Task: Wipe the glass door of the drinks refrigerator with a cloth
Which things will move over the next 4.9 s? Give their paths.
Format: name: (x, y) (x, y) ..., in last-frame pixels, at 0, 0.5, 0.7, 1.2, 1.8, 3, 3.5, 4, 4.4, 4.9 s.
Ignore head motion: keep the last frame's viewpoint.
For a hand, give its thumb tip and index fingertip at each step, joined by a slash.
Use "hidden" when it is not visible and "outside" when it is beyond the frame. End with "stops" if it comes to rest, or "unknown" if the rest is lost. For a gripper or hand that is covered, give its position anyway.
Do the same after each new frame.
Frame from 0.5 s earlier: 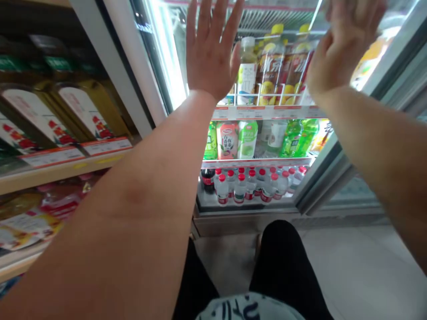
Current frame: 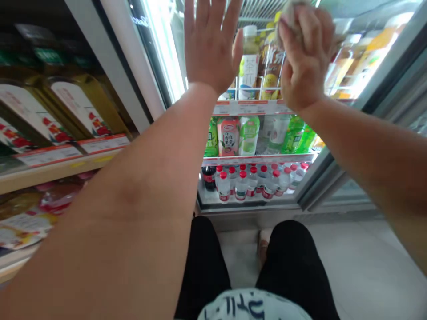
beige patterned cloth: (296, 21) (274, 17) (290, 9) outside outside (307, 35) (349, 4) outside (276, 29) outside
left hand: (226, 39)/outside (230, 41)/outside (230, 40)/outside (230, 43)/outside (233, 42)/outside (231, 41)/outside (233, 44)/outside (237, 45)/outside (235, 44)/outside (239, 50)/outside
right hand: (293, 37)/(288, 0) (265, 33)/(251, 19) outside (299, 19)/outside (298, 21)/outside (294, 53)/(284, 30) (332, 30)/(322, 5) (295, 20)/outside (270, 50)/(252, 31) (345, 12)/outside

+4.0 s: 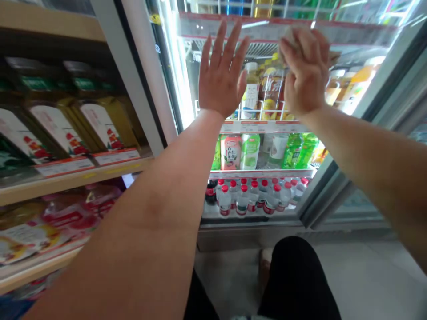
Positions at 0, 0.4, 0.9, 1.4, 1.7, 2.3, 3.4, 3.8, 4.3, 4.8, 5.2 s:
beige patterned cloth: (299, 43) (274, 71) (357, 13) (299, 15) (292, 13) (299, 71) (340, 7) outside (328, 32) (325, 76) (369, 67)
left hand: (242, 80)/(251, 38) (240, 79)/(250, 38) (243, 83)/(248, 38) (240, 80)/(249, 39) (239, 81)/(247, 38) (244, 79)/(249, 38) (241, 76)/(249, 39) (241, 80)/(252, 30) (249, 82)/(249, 36) (251, 81)/(242, 39) (247, 78)/(243, 40)
right hand: (289, 65)/(276, 46) (269, 85)/(254, 71) (327, 60)/(323, 30) (283, 62)/(272, 26) (282, 49)/(267, 25) (294, 84)/(280, 67) (320, 46)/(313, 11) (288, 27)/(281, 2) (314, 57)/(308, 29) (320, 90)/(309, 69) (356, 82)/(362, 54)

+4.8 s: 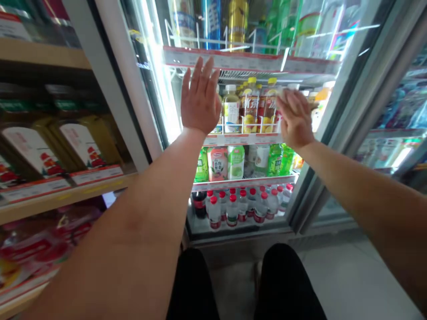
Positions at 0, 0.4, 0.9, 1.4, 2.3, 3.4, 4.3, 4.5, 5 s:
beige patterned cloth: (290, 98) (323, 90) (259, 101) (231, 85) (234, 52) (224, 85) (232, 75) (228, 87) (265, 83)
left hand: (229, 101)/(219, 69) (225, 99)/(220, 69) (219, 96)/(221, 71) (209, 95)/(216, 65) (200, 95)/(194, 62) (198, 103)/(194, 73) (198, 103)/(194, 74) (197, 103)/(193, 73) (200, 104)/(191, 75)
right hand: (287, 109)/(277, 92) (316, 102)/(317, 80) (256, 111)/(244, 93) (221, 101)/(206, 95) (228, 74)/(211, 52) (217, 110)/(202, 90) (224, 97)/(209, 76) (222, 112)/(205, 97) (255, 104)/(242, 90)

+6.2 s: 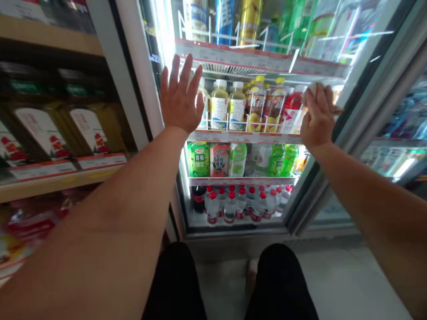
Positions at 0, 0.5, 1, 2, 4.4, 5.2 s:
beige patterned cloth: (318, 94) (345, 98) (304, 94) (236, 77) (326, 76) (313, 85)
right hand: (309, 112)/(304, 92) (328, 117)/(341, 89) (297, 104)/(291, 83) (227, 98)/(214, 83) (308, 95)/(317, 63) (303, 101)/(300, 82)

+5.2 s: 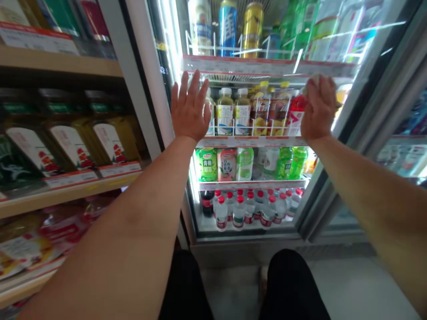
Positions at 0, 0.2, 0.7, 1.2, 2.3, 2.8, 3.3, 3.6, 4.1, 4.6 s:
beige patterned cloth: (319, 87) (340, 105) (255, 107) (223, 64) (272, 99) (308, 86) (364, 84) (327, 90) (255, 107) (223, 55)
left hand: (210, 106)/(209, 81) (213, 108)/(209, 80) (210, 108)/(211, 80) (208, 106)/(211, 80) (214, 114)/(208, 80) (218, 121)/(210, 79) (212, 108)/(208, 80) stops
right hand: (309, 104)/(305, 85) (327, 114)/(332, 92) (254, 117)/(239, 102) (219, 84)/(202, 68) (271, 110)/(256, 101) (301, 100)/(289, 85) (345, 102)/(355, 72) (317, 103)/(318, 77) (253, 119)/(237, 107) (216, 74)/(205, 61)

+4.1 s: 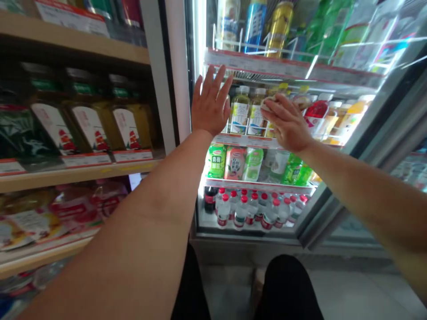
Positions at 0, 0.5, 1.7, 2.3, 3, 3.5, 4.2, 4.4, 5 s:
beige patterned cloth: (275, 107) (251, 50) (241, 93) (255, 82) (258, 92) (265, 115) (252, 57) (252, 105) (287, 58)
left hand: (228, 103)/(234, 76) (228, 103)/(234, 74) (225, 101)/(235, 80) (248, 87)/(250, 70) (252, 107)/(262, 98) (253, 121)/(270, 119) (244, 84)/(263, 69) (245, 111)/(260, 105) (271, 81)/(289, 72)
right hand: (271, 118)/(257, 104) (241, 69)/(231, 55) (244, 108)/(235, 83) (279, 125)/(269, 108) (291, 119)/(294, 95) (297, 115)/(307, 91) stops

